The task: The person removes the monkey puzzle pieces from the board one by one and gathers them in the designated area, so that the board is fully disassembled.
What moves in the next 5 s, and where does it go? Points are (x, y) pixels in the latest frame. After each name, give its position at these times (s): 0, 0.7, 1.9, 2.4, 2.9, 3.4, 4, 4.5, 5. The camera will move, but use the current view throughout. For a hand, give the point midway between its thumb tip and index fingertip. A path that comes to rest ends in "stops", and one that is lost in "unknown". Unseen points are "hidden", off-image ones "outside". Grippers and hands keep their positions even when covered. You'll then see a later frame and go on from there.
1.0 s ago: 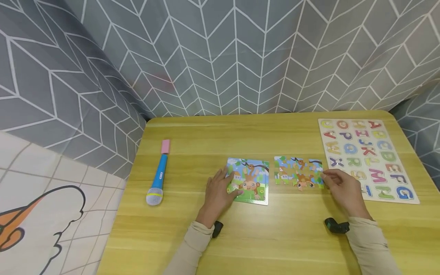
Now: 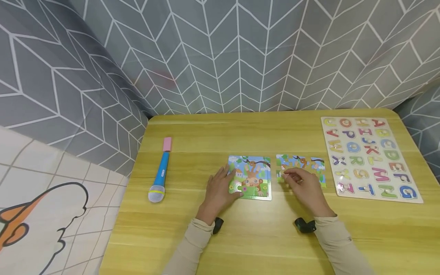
right hand: (282, 176) (250, 191) (249, 191) (249, 191) (249, 191) (247, 190) (232, 186) (232, 188) (234, 185)

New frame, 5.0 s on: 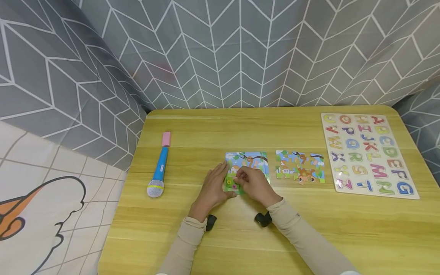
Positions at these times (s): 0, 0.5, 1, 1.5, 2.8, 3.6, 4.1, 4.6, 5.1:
green corner puzzle piece with yellow flower: (232, 183) (262, 186) (283, 189) (286, 189) hidden hidden hidden hidden (287, 188)
right hand: (233, 181) (263, 182) (285, 184) (288, 183) (256, 186) (258, 186) (257, 186) (257, 186) (248, 185)

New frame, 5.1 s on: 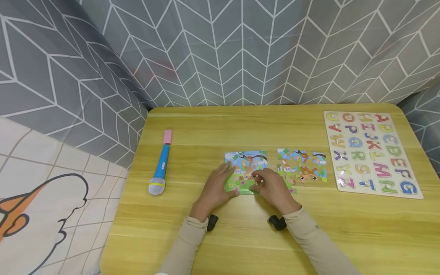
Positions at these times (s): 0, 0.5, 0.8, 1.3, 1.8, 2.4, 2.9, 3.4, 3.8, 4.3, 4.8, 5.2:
green edge puzzle piece with pink flower: (242, 184) (242, 184) (242, 183) (258, 186) (298, 187) (311, 191) (308, 192) (308, 193) stops
right hand: (250, 184) (246, 184) (247, 183) (262, 180) (304, 180) (317, 183) (313, 186) (312, 182) (295, 176) (257, 185) (256, 184) (264, 181)

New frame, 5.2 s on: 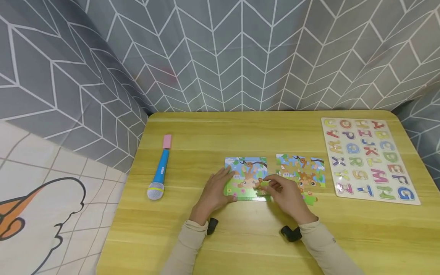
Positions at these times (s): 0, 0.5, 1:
green corner puzzle piece with brown patch: (263, 189) (315, 192) (327, 199)
right hand: (263, 185) (318, 188) (333, 196)

